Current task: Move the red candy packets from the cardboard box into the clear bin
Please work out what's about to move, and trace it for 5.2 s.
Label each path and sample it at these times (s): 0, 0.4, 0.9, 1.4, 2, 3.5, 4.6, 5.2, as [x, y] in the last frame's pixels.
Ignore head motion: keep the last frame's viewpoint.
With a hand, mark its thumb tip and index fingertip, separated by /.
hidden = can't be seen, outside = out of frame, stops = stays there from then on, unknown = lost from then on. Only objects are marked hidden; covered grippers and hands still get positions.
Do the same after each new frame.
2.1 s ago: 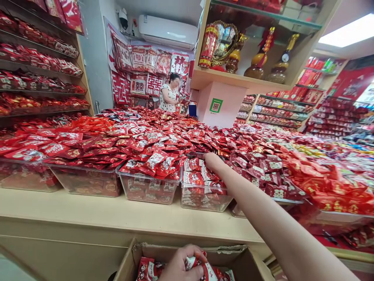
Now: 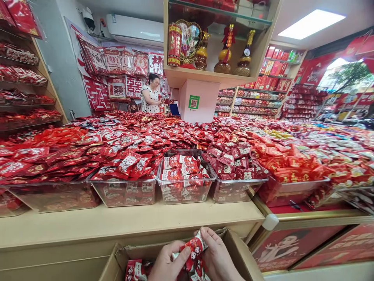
red and white candy packet: [195, 247] [184, 262] [182, 248] [179, 162] [171, 168] hidden hidden hidden
red and white candy packet: hidden hidden hidden [173, 247] [175, 248] [179, 245] [181, 236] [182, 240]
left hand: [190, 246]/[194, 260] [193, 259]/[193, 269] [179, 240]/[183, 246] [178, 245]/[177, 239] [180, 254]/[180, 240] [181, 242]/[185, 234] [181, 238]/[177, 226] [181, 253]/[182, 229]
right hand: [203, 228]/[199, 236] [188, 246]/[190, 255] [186, 257]/[185, 257] [183, 162]/[181, 158] [168, 162]/[169, 163] [186, 248]/[181, 240] [193, 233]/[194, 242] [188, 237]/[191, 248]

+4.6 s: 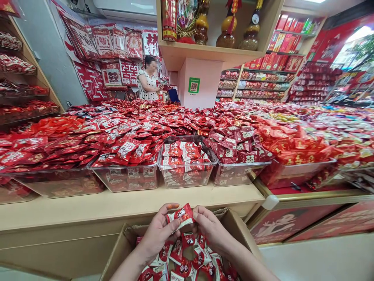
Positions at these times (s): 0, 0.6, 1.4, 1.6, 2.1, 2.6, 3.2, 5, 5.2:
red and white candy packet: [182, 216] [184, 219] [177, 219] [178, 223] [181, 223] [190, 215] [188, 146] [191, 151] [191, 151]
left hand: [181, 219]/[178, 208] [182, 231]/[183, 211] [173, 215]/[178, 207] [179, 219]/[180, 212] [184, 228]/[184, 217] [180, 227]/[177, 208] [167, 215]/[169, 210] unknown
right hand: [193, 213]/[194, 222] [189, 218]/[192, 227] [183, 219]/[183, 216] [185, 218]/[190, 216] [184, 227]/[185, 216] [184, 224]/[184, 217] [188, 148]/[188, 143] unknown

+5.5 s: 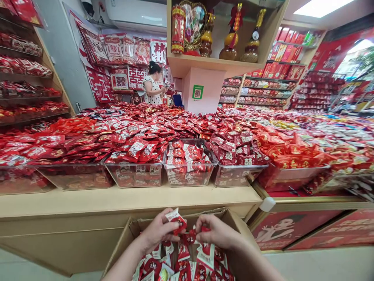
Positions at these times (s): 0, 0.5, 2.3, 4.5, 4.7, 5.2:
red and white candy packet: [176, 221] [179, 214] hidden hidden hidden hidden
left hand: [179, 224]/[179, 220] [182, 217]/[183, 215] [184, 230]/[186, 228] unknown
right hand: [199, 240]/[198, 234] [188, 232]/[190, 226] [189, 140]/[191, 137] [182, 252]/[179, 244] [181, 248]/[180, 241] [184, 233]/[183, 217]

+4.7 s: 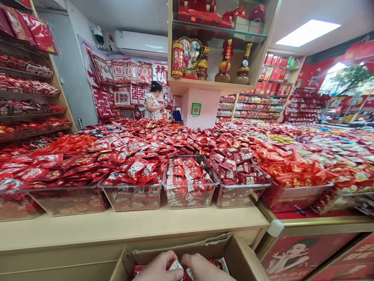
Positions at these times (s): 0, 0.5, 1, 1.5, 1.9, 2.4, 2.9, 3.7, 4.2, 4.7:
red and white candy packet: hidden [189, 253] [190, 250] [188, 239] [186, 238] [180, 240] [180, 241] [201, 157] hidden hidden
red and white candy packet: [176, 269] [171, 263] outside [174, 266] [179, 278] [173, 276] [176, 274] [170, 259] [172, 261] [174, 264]
left hand: [180, 271]/[177, 269] [177, 256]/[174, 250] [185, 251]/[179, 260] [178, 240]/[177, 248] [186, 251]/[190, 246] [177, 237]/[186, 237] [181, 241]/[186, 235] [181, 251]/[183, 252] unknown
right hand: outside/[182, 277] [187, 270]/[185, 247] [186, 248]/[189, 240] [194, 228]/[196, 236] [192, 230]/[194, 234] [192, 253]/[182, 254] [186, 243]/[188, 239] [206, 155]/[204, 156] [194, 157]/[195, 154] [199, 157]/[199, 156]

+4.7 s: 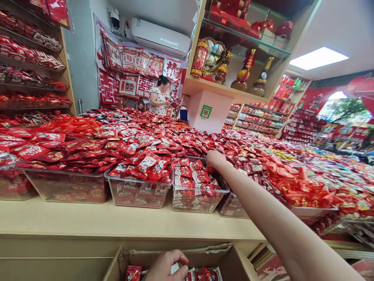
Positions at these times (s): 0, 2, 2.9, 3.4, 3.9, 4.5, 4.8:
red and white candy packet: [175, 269] [176, 269] [196, 259] [191, 259] [185, 270] [192, 261] [191, 255]
left hand: [184, 268]/[188, 268] [185, 272]/[189, 263] [197, 257]/[189, 234] [187, 247]/[187, 245] [196, 270]/[195, 255] [197, 256]/[196, 251] [193, 251]/[195, 250]
right hand: [208, 160]/[208, 158] [197, 166]/[196, 165] [204, 258]/[204, 259] [199, 262]/[200, 268] [195, 275]/[194, 271] [202, 255]/[202, 249] [196, 267]/[199, 257]

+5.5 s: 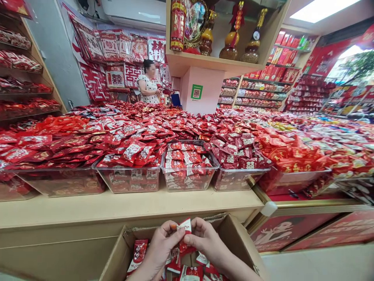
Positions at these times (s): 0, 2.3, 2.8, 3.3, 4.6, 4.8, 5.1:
red and white candy packet: hidden hidden hidden [170, 236] [183, 227] [182, 230] [179, 228]
right hand: [187, 241]/[190, 233] [170, 254]/[174, 253] unknown

